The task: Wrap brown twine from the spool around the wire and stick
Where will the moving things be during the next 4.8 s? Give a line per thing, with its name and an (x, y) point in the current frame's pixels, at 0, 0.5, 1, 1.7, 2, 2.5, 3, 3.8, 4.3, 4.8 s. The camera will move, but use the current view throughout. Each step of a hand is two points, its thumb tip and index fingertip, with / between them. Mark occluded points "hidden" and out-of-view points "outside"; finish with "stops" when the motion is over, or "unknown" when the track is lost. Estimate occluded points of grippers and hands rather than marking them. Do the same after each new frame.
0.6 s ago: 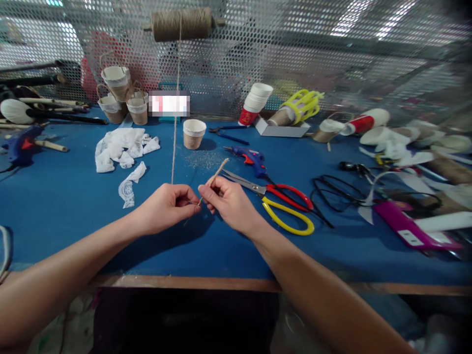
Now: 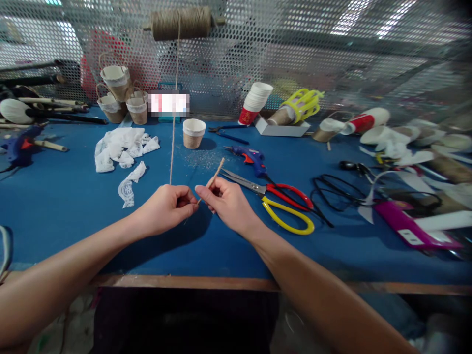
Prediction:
twine-wrapped wire stick: (209, 186) (207, 186) (206, 185) (207, 187) (207, 187) (208, 186) (210, 183) (212, 171) (215, 175) (213, 179)
brown twine strand: (173, 133) (170, 133) (172, 133) (171, 132) (172, 133) (176, 132) (174, 130) (176, 119) (177, 122) (175, 125)
left hand: (197, 207)/(193, 211) (197, 205)/(188, 210) (198, 207)/(188, 212) (194, 203)/(189, 210) (193, 205)/(189, 211) (203, 204)/(188, 211) (202, 201)/(192, 208) (204, 191)/(194, 196) (202, 194)/(197, 204) (200, 194)/(193, 204)
right hand: (194, 188)/(206, 196) (192, 191)/(201, 199) (191, 193)/(197, 199) (193, 191)/(201, 198) (193, 191)/(202, 198) (195, 191)/(199, 196) (193, 187)/(203, 197) (196, 177)/(207, 187) (200, 180)/(207, 188) (200, 182)/(207, 190)

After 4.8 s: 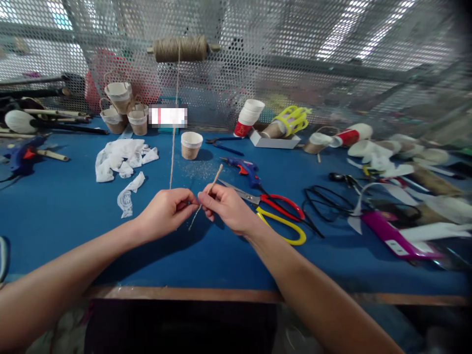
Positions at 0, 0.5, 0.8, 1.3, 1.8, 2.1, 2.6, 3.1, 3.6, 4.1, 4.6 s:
left hand: (196, 205)/(190, 214) (201, 208)/(195, 211) (202, 208)/(195, 212) (204, 207)/(198, 211) (204, 207)/(198, 210) (202, 206)/(197, 209) (203, 206)/(197, 208) (201, 205)/(193, 208) (197, 200)/(193, 206) (200, 207)/(195, 209) (200, 206)/(194, 211)

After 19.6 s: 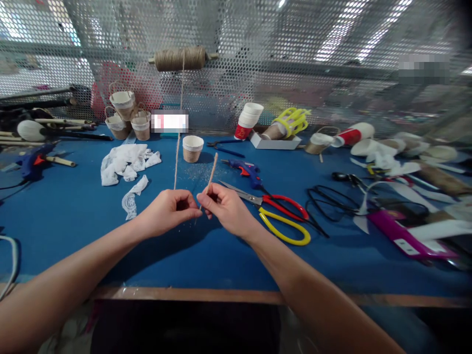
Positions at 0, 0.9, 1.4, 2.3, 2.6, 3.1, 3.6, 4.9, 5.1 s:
left hand: (202, 213)/(192, 216) (202, 213)/(192, 214) (190, 211)/(191, 215) (198, 211)/(190, 215) (201, 211)/(192, 216) (200, 211)/(191, 216) (201, 214)/(193, 216) (196, 207)/(194, 212) (194, 208)/(193, 213)

